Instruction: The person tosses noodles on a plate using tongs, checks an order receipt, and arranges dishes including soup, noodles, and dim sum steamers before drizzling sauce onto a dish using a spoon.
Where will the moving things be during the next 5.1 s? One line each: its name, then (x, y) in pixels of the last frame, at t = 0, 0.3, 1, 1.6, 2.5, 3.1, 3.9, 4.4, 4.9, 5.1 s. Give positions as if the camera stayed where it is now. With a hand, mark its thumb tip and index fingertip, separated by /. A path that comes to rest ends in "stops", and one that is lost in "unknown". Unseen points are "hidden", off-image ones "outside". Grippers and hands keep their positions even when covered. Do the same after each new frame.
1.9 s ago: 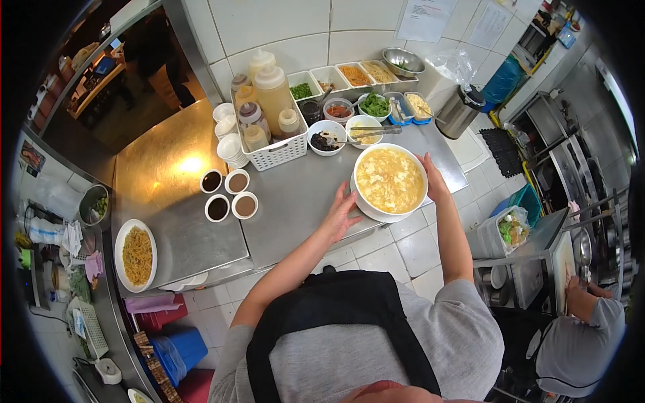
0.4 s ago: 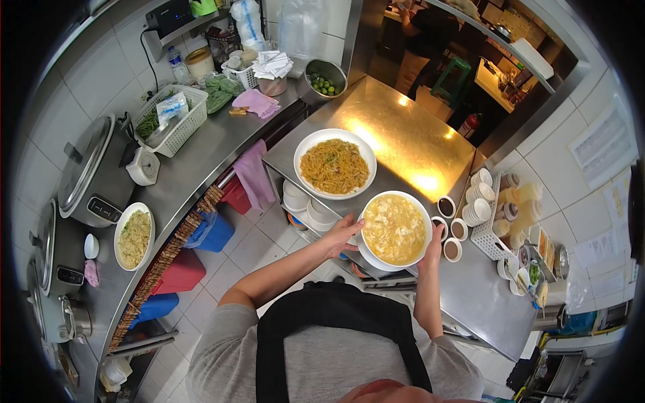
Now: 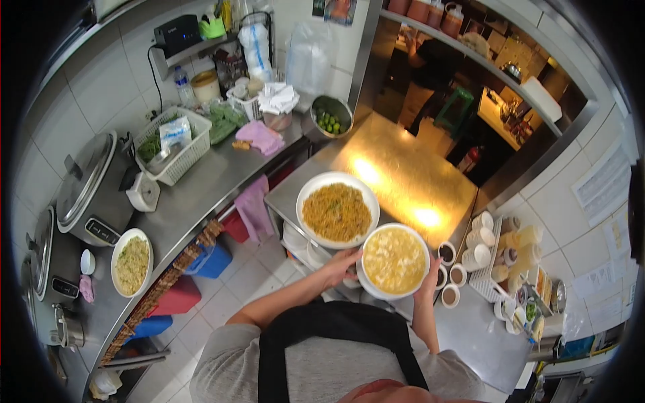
white bowl of egg drop soup with saucer: (394, 260) (394, 262) (399, 255) (413, 221) (407, 205) stops
white plate of fried noodles: (338, 211) (338, 211) (341, 194) (354, 174) (340, 161) stops
printed order receipt: hidden outside outside outside outside (226, 140) (197, 185) stops
left hand: (361, 249)/(366, 247) (349, 249)/(354, 249) (316, 212)/(312, 203) (331, 182)/(328, 176) (260, 151)/(268, 169) (211, 160)/(214, 157) (197, 197)/(193, 182) (194, 198)/(189, 181) (194, 197)/(184, 177) (196, 198)/(190, 180)
right hand: (441, 258)/(423, 248) (433, 273)/(424, 265) (393, 286)/(396, 282) (403, 252)/(404, 250) outside (246, 142)/(240, 132) (212, 185)/(203, 180) (209, 195)/(203, 190) stops

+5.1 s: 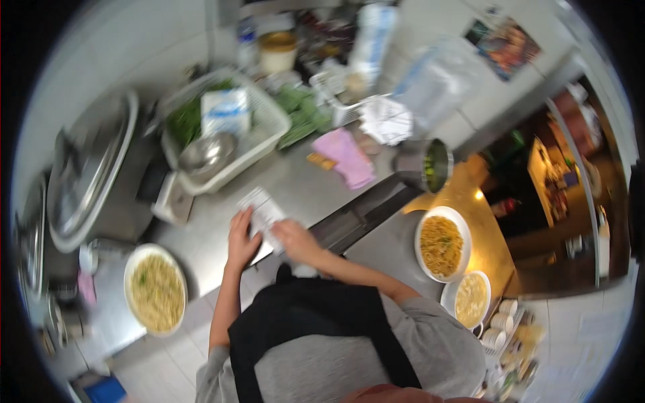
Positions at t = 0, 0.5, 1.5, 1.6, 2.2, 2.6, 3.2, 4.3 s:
right hand: (283, 239)/(276, 228) (285, 241)/(277, 231) (400, 127)/(400, 108) (400, 125)/(400, 108) (404, 125)/(400, 108) (394, 125)/(398, 103) (393, 136)/(393, 110) (317, 207)/(313, 194)

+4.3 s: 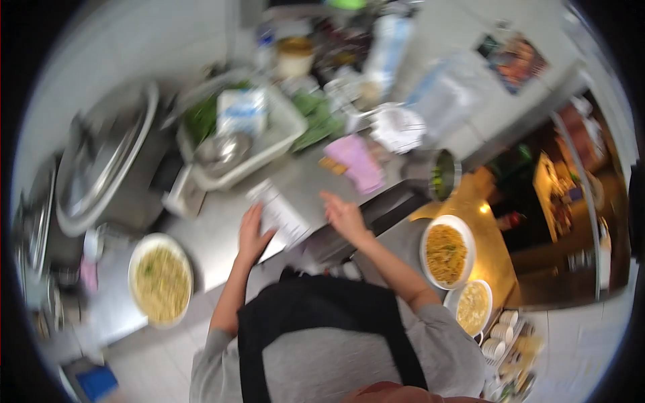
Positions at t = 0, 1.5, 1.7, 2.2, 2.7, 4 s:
right hand: (328, 208)/(325, 195) (291, 238)/(282, 227) (296, 243)/(286, 233) (296, 242)/(286, 232) (286, 239)/(276, 232) (301, 243)/(291, 232)

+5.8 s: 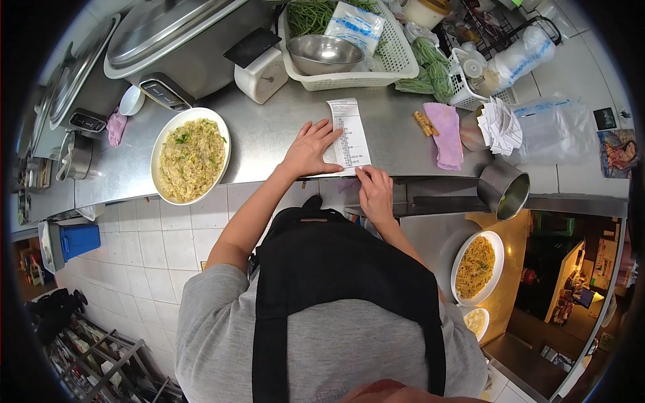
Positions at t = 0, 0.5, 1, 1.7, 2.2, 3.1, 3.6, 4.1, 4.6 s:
printed order receipt: (349, 136) (350, 135) (349, 138) (376, 152) (627, 160) hidden (425, 145) (329, 168) (326, 147)
left hand: (339, 168)/(339, 130) (339, 168)/(340, 129) (339, 169)/(339, 129) (357, 168)/(364, 134) (357, 171)/(362, 148) (359, 175)/(363, 155) (368, 135)/(357, 103) (320, 159)/(320, 130) (320, 155)/(319, 133)
right hand: (365, 187)/(360, 170) (366, 187)/(360, 169) (364, 188)/(358, 170) (378, 153)/(390, 130) (613, 158)/(619, 132) unknown

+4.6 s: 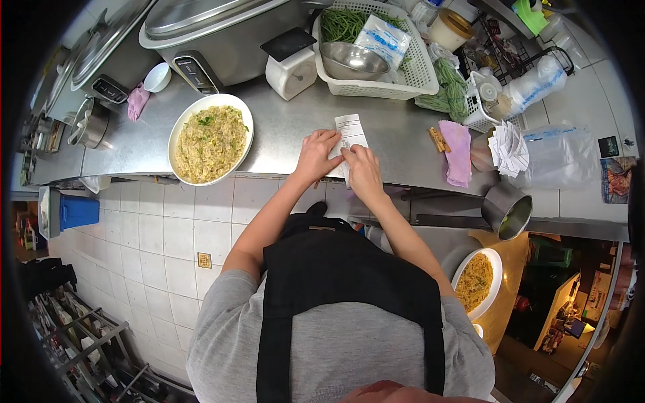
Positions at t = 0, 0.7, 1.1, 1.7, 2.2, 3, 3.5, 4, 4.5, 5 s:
white bowl of egg drop soup with saucer: (478, 331) (478, 331) (478, 331) (478, 331) (478, 331) (478, 331) (478, 331) (478, 331) (467, 356) (483, 344)
white plate of fried noodles: (476, 283) (476, 283) (476, 283) (476, 283) (476, 283) (476, 283) (476, 283) (476, 283) (483, 284) (492, 279)
printed order receipt: (352, 144) (416, 169) (452, 228) hidden hidden hidden hidden hidden hidden hidden
left hand: (338, 156)/(340, 134) (368, 160)/(373, 142) (422, 181)/(433, 172) (427, 174)/(422, 188) (424, 189)/(421, 192) (423, 197)/(422, 193) (422, 195)/(418, 194) (436, 253)/(438, 250) (466, 285)/(467, 266) (477, 276)/(480, 263)
right hand: (352, 164)/(345, 149) (392, 163)/(415, 143) (428, 208)/(432, 193) unknown

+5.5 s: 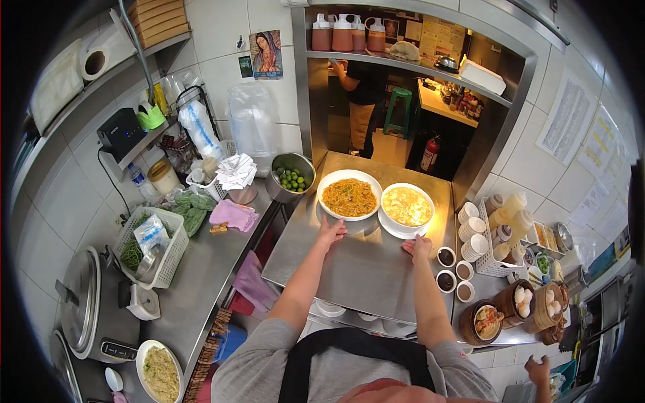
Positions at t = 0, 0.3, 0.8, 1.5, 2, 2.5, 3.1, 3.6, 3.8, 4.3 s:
empty white plate: hidden hidden hidden hidden hidden hidden hidden hidden (502, 351) (498, 380)
left hand: (340, 220)/(324, 217) (352, 257)/(348, 251) (415, 317)/(440, 294) (449, 315)/(451, 308) (433, 321)/(430, 314) (420, 339)/(416, 331) (412, 339)/(409, 328) (413, 338)/(410, 327) (410, 334)/(411, 323) (447, 353)/(452, 348)
right hand: (416, 234)/(417, 237) (384, 258)/(385, 254) (410, 320)/(407, 308) (558, 272)/(556, 270) (500, 340)/(497, 341) (495, 323)/(492, 324) (489, 322)/(487, 322) (496, 334)/(497, 334) (504, 347)/(507, 346) (507, 383)/(515, 376)

